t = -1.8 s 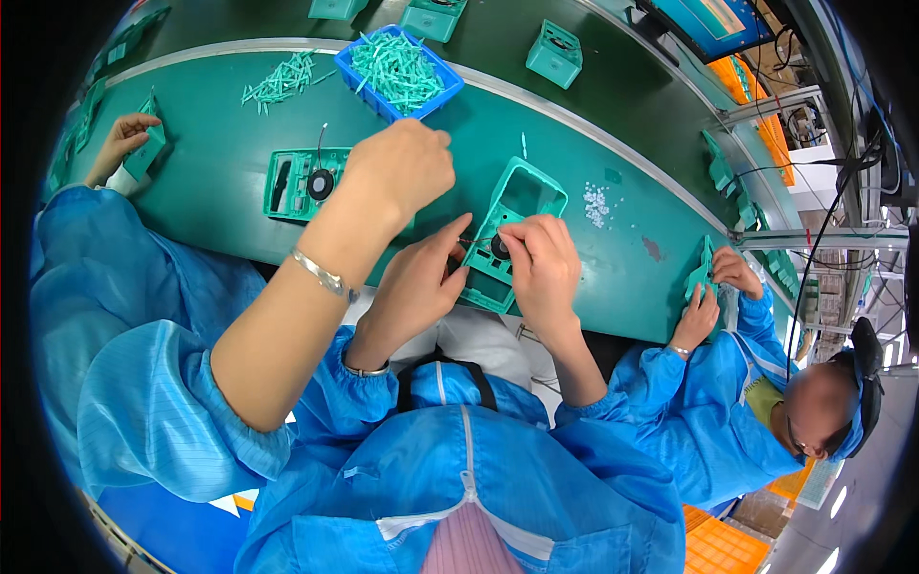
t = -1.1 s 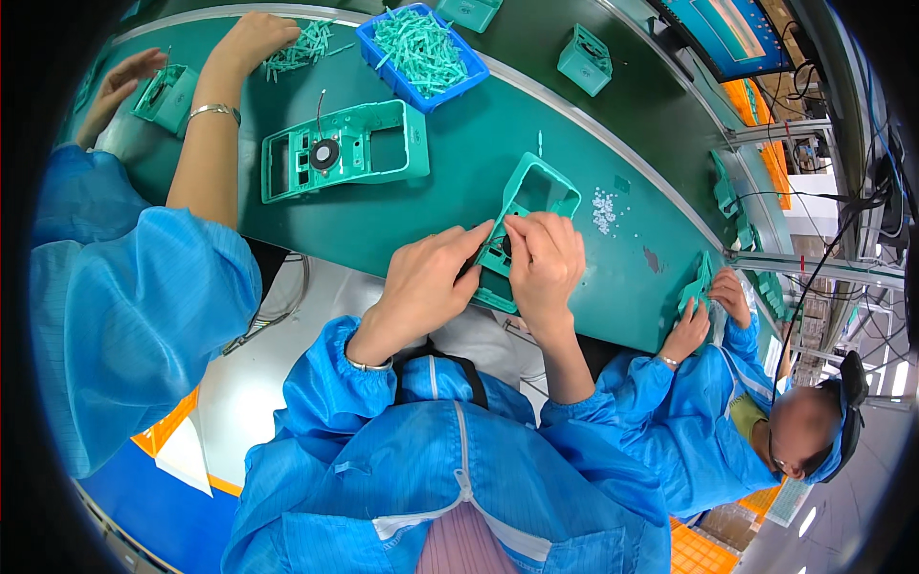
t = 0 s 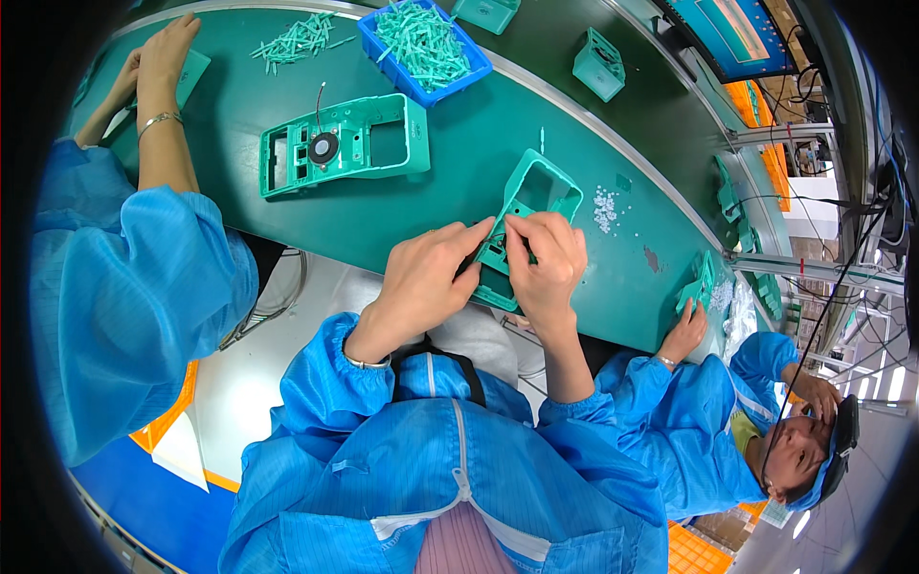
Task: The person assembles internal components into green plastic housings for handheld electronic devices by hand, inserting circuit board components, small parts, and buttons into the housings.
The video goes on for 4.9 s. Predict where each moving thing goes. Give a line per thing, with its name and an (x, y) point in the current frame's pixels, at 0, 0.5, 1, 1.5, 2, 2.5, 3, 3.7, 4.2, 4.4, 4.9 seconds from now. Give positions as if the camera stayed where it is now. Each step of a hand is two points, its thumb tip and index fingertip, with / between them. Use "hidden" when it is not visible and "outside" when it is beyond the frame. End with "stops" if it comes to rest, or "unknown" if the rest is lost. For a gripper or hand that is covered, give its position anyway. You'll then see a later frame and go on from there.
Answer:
green plastic housing with speaker: (523, 230) (524, 230) (524, 231) (531, 231) (553, 242) (547, 270) (548, 279) (550, 280) (551, 255) (552, 256) (668, 145)
right hand: (509, 229)/(511, 223) (521, 242)/(515, 221) (619, 245)/(620, 239) (617, 246)/(618, 244) (546, 287)/(548, 282) (565, 267)/(568, 267) (567, 268)/(571, 267) (588, 295)/(587, 267) (528, 314)/(548, 284) (458, 317)/(494, 269) (639, 195)/(658, 192)

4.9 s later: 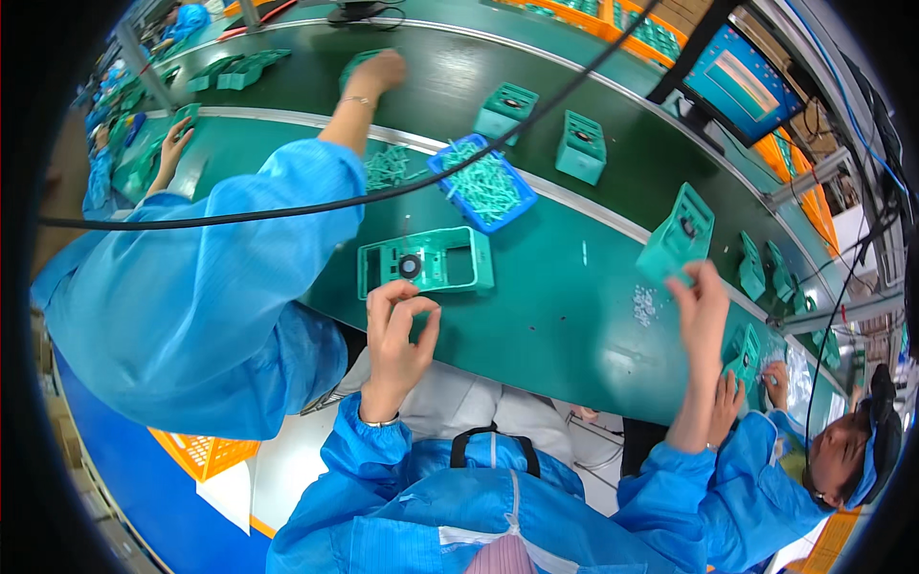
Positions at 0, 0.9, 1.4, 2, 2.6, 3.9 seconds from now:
green plastic housing with speaker: (678, 237) (681, 211) stops
green plastic housing with speaker: (425, 264) (491, 327) (561, 349) stops
thin green plastic stick: (584, 253) (584, 253) (591, 265) (579, 327) (569, 317) (571, 311)
left hand: (435, 317)/(429, 307) (458, 353)/(448, 291) (529, 375)/(536, 309) (554, 334)/(561, 306) (562, 328)/(563, 317) (565, 323)/(567, 312)
right hand: (665, 285)/(681, 278) (598, 256)/(603, 256) (592, 266)/(600, 266) (584, 335)/(587, 327) (575, 327)/(582, 323) (579, 319)/(590, 319)

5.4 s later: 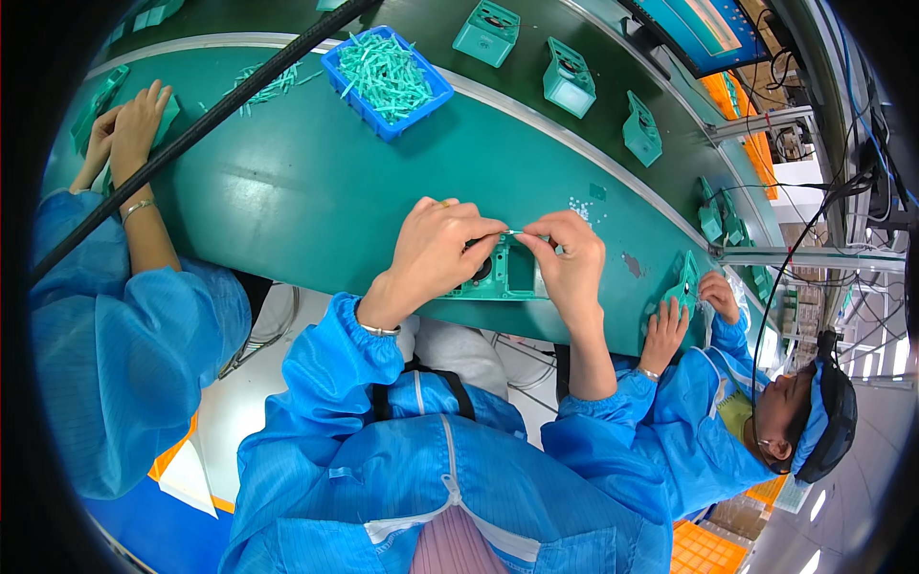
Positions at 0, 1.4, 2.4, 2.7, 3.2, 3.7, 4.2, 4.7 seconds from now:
thin green plastic stick: (515, 232) (515, 231) (500, 232) stops
right hand: (524, 238)/(531, 231) (534, 241)/(529, 231) (508, 243)/(505, 225) (506, 240)/(504, 228) (506, 237)/(507, 231) stops

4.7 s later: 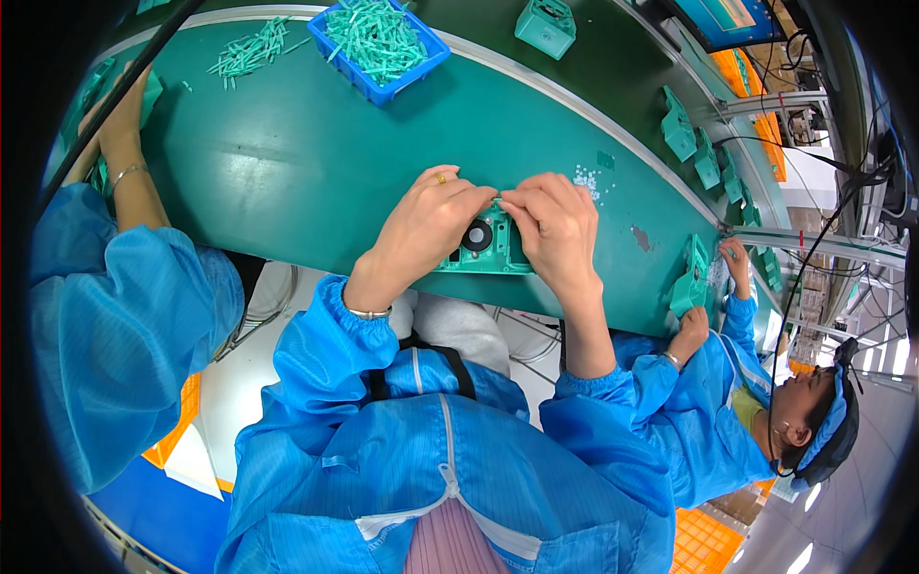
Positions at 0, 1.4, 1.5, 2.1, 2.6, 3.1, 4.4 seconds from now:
green plastic housing with speaker: hidden (501, 241) (499, 242) (499, 242) (500, 236) (461, 221) (503, 222)
thin green plastic stick: (497, 198) (518, 201) (520, 201) (524, 200) hidden hidden hidden
right hand: (506, 204)/(511, 203) (533, 212)/(536, 202) (532, 212)/(535, 203) (531, 209)/(534, 203) (619, 224)/(622, 214) (605, 198)/(602, 195) (487, 227)/(488, 216)

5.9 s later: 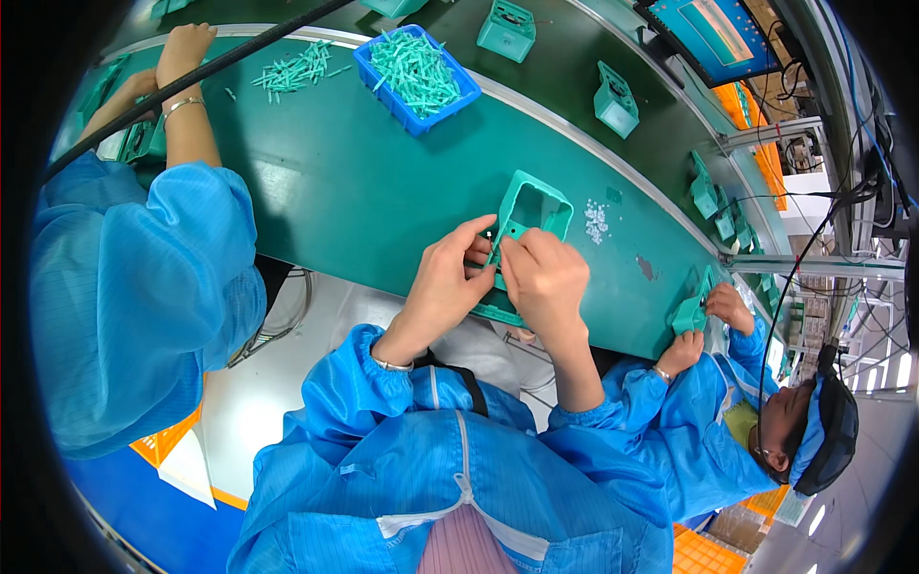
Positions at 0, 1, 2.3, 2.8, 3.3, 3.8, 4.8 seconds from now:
green plastic housing with speaker: (521, 247) (524, 247) (535, 251) (535, 258) (539, 285) stops
left hand: (489, 270)/(494, 218) (484, 267)/(483, 220) (500, 296)/(486, 227) (493, 253)/(487, 242) (515, 323)/(507, 304) stops
right hand: (507, 254)/(510, 248) (511, 276)/(503, 244) (593, 268)/(595, 267) (557, 285)/(562, 284) (565, 275)/(569, 276) (565, 274)/(568, 276) (585, 309)/(591, 285)

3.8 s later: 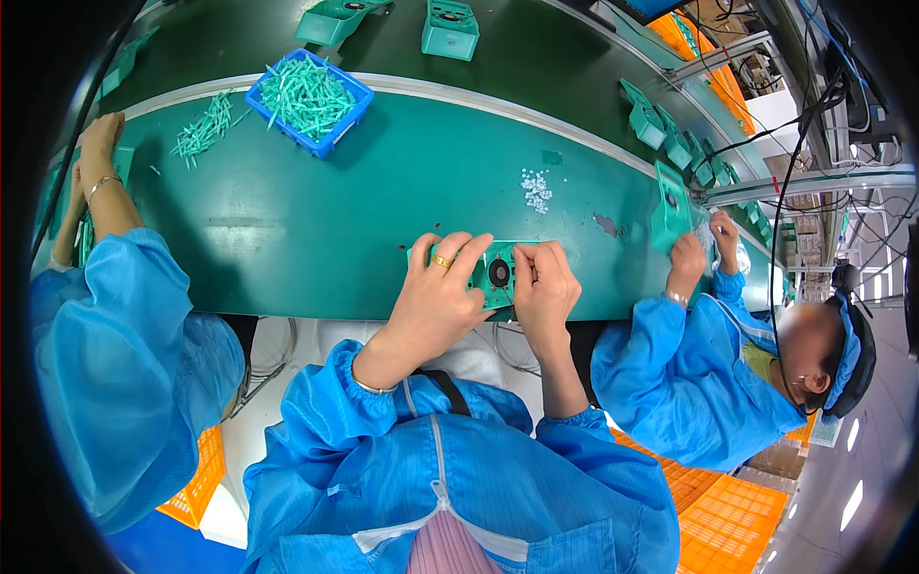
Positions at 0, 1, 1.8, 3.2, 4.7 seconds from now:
green plastic housing with speaker: (485, 274) (489, 274) (569, 160) (595, 71) (595, 71)
left hand: (479, 317)/(462, 303) (474, 314)/(463, 301) (374, 258)/(373, 239) (446, 185)/(436, 181) (478, 183)/(465, 175)
right hand: (517, 254)/(521, 255) (545, 286)/(544, 260) (526, 239)/(549, 225) (424, 258)/(428, 252) (328, 31)/(331, 17)

